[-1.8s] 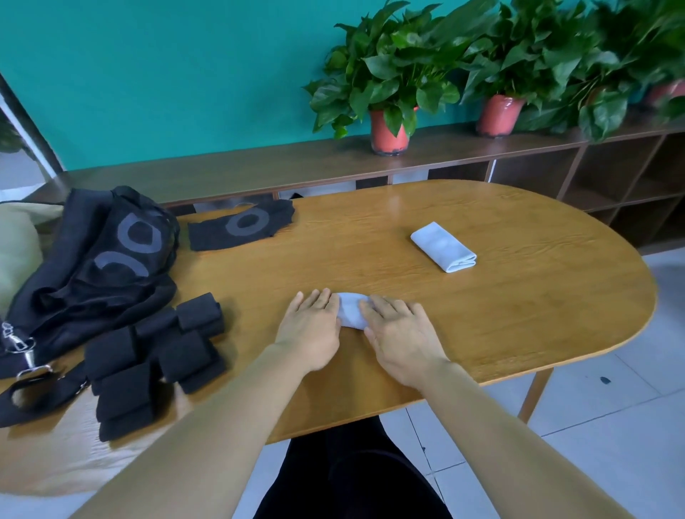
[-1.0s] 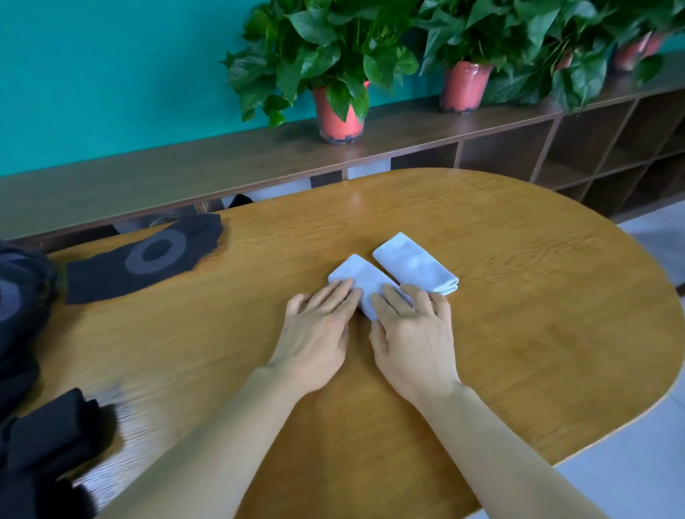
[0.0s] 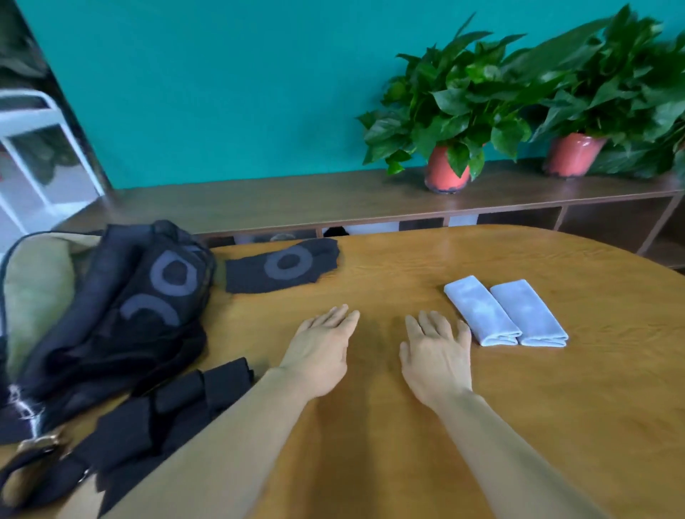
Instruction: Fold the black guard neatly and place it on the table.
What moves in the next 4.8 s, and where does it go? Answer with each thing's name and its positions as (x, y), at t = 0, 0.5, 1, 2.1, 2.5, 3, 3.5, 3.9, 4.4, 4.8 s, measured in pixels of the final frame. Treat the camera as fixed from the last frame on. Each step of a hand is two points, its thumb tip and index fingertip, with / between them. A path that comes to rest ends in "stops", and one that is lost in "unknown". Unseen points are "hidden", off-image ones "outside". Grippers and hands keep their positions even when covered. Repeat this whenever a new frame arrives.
black knee guard with grey ring: (284, 265) (284, 265) (285, 270) (353, 365) (364, 386) (368, 393) (384, 428) (379, 418) (362, 405) (371, 404)
left hand: (338, 333)/(356, 296) (252, 321)/(270, 293) (254, 320)/(270, 294) (344, 386)/(329, 351) (359, 401)/(337, 362) (362, 421)/(358, 376) (367, 382)/(343, 335) (366, 379)/(344, 330) (346, 417)/(323, 368) (367, 478)/(345, 414)
right hand: (406, 350)/(413, 326) (315, 299)/(317, 283) (316, 298)/(326, 270) (395, 399)/(392, 364) (401, 438)/(402, 392) (385, 396)/(377, 387) (356, 367)/(352, 328) (362, 361)/(369, 325) (366, 440)/(370, 381) (374, 448)/(378, 394)

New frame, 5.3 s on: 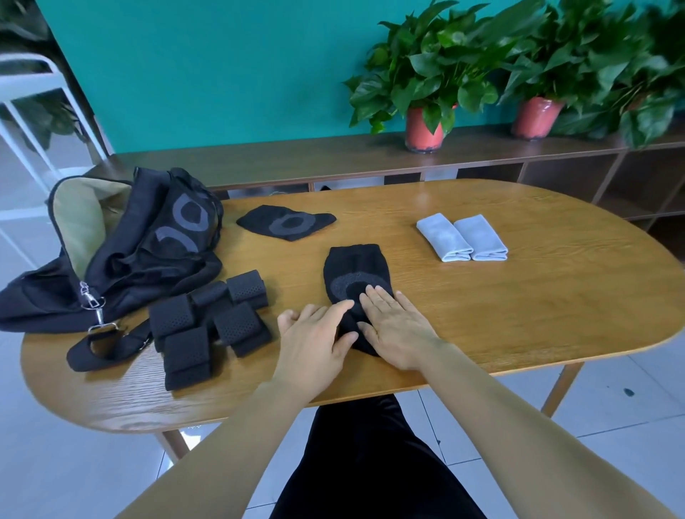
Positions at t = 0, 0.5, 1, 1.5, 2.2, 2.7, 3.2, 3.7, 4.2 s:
black knee guard with grey ring: (355, 292) (358, 296) (359, 297) (361, 299) (364, 320) (363, 312) (362, 310) (364, 311) (370, 300)
left hand: (358, 327)/(354, 297) (343, 310)/(348, 307) (354, 329)/(340, 295) (361, 347)/(345, 303) (361, 360)/(339, 363) (349, 322)/(329, 294) (342, 320)/(337, 309) (373, 371)/(359, 322) (341, 330)/(341, 303)
right hand: (360, 319)/(362, 288) (364, 311)/(367, 281) (363, 321)/(370, 288) (385, 328)/(386, 294) (399, 360)/(384, 327) (394, 318)/(397, 290) (401, 333)/(396, 323) (382, 364)/(378, 327) (362, 365)/(360, 340)

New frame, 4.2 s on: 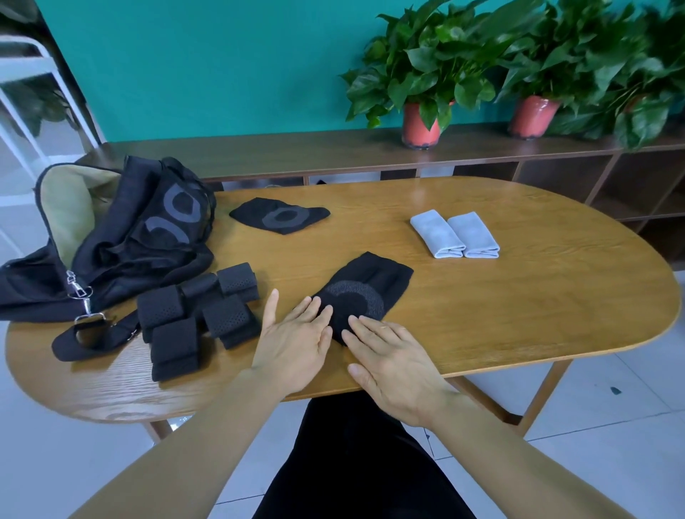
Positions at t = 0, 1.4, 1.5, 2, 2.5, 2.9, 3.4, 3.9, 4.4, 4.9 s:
black knee guard with grey ring: (361, 294) (364, 291) (361, 290) (358, 306) (358, 331) (353, 322) (352, 317) (354, 310) (354, 324) (352, 348)
left hand: (330, 323)/(332, 297) (342, 313)/(361, 283) (354, 316)/(368, 282) (345, 327)/(353, 324) (352, 402)/(344, 365) (338, 333)/(310, 354) (333, 317)/(312, 342) (358, 344)/(360, 309) (356, 398)/(355, 331) (343, 385)/(331, 371)
right hand: (351, 359)/(349, 335) (408, 333)/(386, 317) (413, 305)/(390, 285) (399, 330)/(390, 325) (408, 387)/(388, 350) (387, 326)/(385, 304) (385, 312)/(390, 295) (383, 329)/(381, 317) (387, 389)/(373, 347) (387, 374)/(381, 368)

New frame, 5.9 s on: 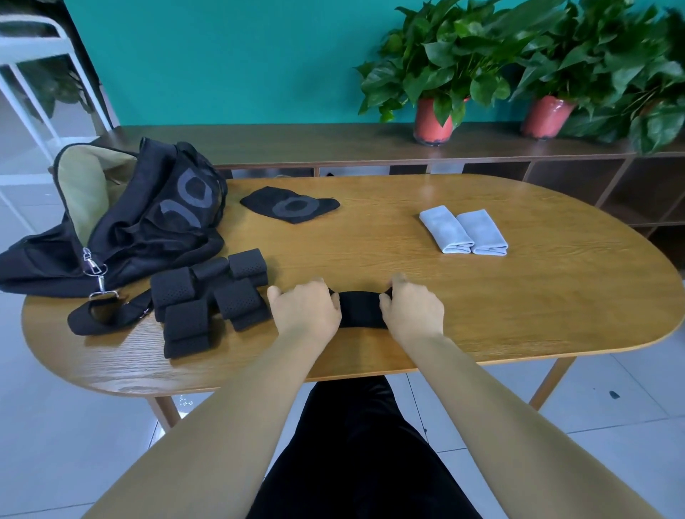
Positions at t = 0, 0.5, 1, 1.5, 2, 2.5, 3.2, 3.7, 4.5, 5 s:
black knee guard with grey ring: (360, 309) (352, 308) (377, 278) (396, 242) (423, 234) (429, 223) (431, 229) stops
black knee guard with grey ring: (289, 204) (289, 204) (289, 204) (289, 204) (289, 204) (289, 204) (290, 204) (323, 224) (352, 265) (357, 258)
left hand: (329, 286)/(319, 301) (323, 281)/(319, 265) (354, 298)/(360, 265) (361, 245)/(384, 223) (387, 235)/(418, 216) (343, 227)/(379, 198) (257, 232)/(281, 202) (272, 245)/(299, 214) (339, 278)/(333, 270) (342, 249)/(341, 243)
right hand: (389, 290)/(395, 286) (386, 318)/(369, 306) (393, 304)/(377, 274) (411, 260)/(397, 251) (442, 247)/(434, 253) (439, 244)/(432, 241) (325, 223)/(314, 197) (346, 255)/(334, 238) (400, 280)/(399, 273) (390, 255)/(389, 240)

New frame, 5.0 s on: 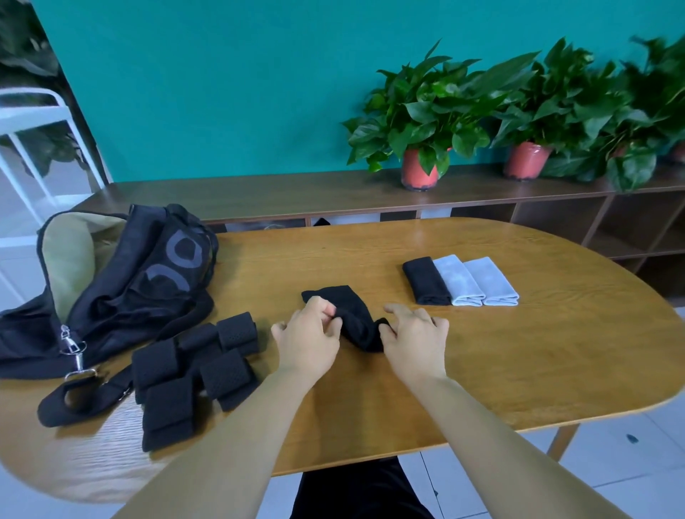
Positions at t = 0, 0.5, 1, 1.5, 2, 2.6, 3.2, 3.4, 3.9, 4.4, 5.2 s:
black knee guard with grey ring: (351, 317) (347, 347) (347, 349) (349, 352) (350, 355) (349, 363) (347, 335) (348, 340) (349, 346) (352, 375) (349, 357)
left hand: (335, 312)/(334, 306) (325, 345)/(322, 340) (362, 358)/(344, 332) (354, 404)/(331, 321) (332, 313)/(321, 285) (339, 318)/(325, 292) (345, 367)/(338, 328) (345, 379)/(332, 342) (360, 411)/(349, 370) (357, 464)/(348, 432) (335, 376)/(318, 361)
right hand: (385, 316)/(384, 299) (386, 342)/(396, 328) (373, 334)/(354, 321) (381, 330)/(362, 308) (359, 308)/(354, 281) (347, 313)/(353, 289) (340, 369)/(349, 333) (348, 387)/(354, 346) (355, 422)/(361, 371) (388, 447)/(372, 415) (381, 384)/(383, 364)

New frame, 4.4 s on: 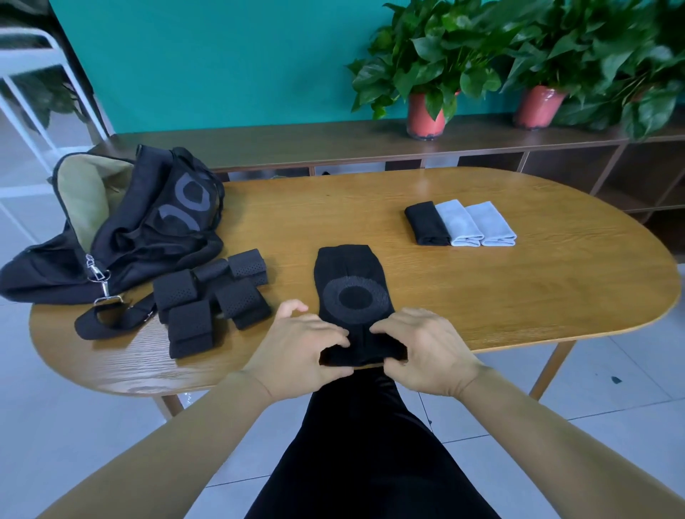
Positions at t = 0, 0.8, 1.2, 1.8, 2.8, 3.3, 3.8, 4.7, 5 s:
black knee guard with grey ring: (354, 301) (352, 288) (353, 285) (365, 279) (367, 274) (367, 281) (365, 281) (366, 304) (365, 297)
left hand: (357, 367)/(350, 346) (339, 300)/(323, 288) (346, 326)/(361, 300) (339, 308)/(340, 280) (367, 281)/(361, 290) (339, 285)/(359, 269) (369, 300)/(363, 288) (363, 342)/(352, 337) (350, 299)/(330, 317)
right hand: (386, 356)/(372, 332) (381, 309)/(383, 292) (385, 331)/(371, 317) (370, 336)/(359, 321) (409, 285)/(385, 278) (398, 304)/(369, 298) (408, 297)/(384, 287) (397, 336)/(386, 315) (388, 301)/(391, 276)

